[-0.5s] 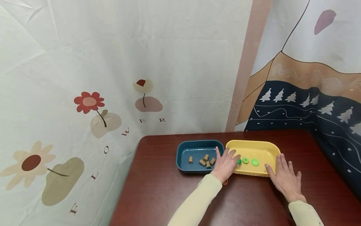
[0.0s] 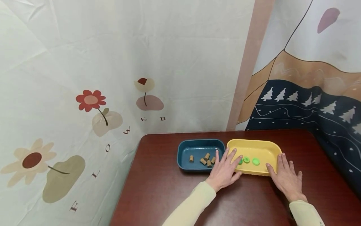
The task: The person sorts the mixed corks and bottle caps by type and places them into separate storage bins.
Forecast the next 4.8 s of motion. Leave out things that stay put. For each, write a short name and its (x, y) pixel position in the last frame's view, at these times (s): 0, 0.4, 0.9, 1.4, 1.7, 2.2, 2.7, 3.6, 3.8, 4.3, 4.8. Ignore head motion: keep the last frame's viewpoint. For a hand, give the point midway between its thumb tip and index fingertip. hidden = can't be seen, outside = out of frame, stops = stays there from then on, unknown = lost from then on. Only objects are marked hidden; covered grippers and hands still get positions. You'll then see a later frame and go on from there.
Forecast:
orange bottle cap: (227, 181) (227, 181) (227, 181) (227, 181) (227, 181) (227, 181) (226, 182) (225, 185) (227, 185) (231, 181) (234, 169)
left hand: (237, 165) (237, 174) (231, 183) (231, 189) (230, 190) (228, 188) (222, 190) (222, 191) (224, 191) (231, 185) (235, 174)

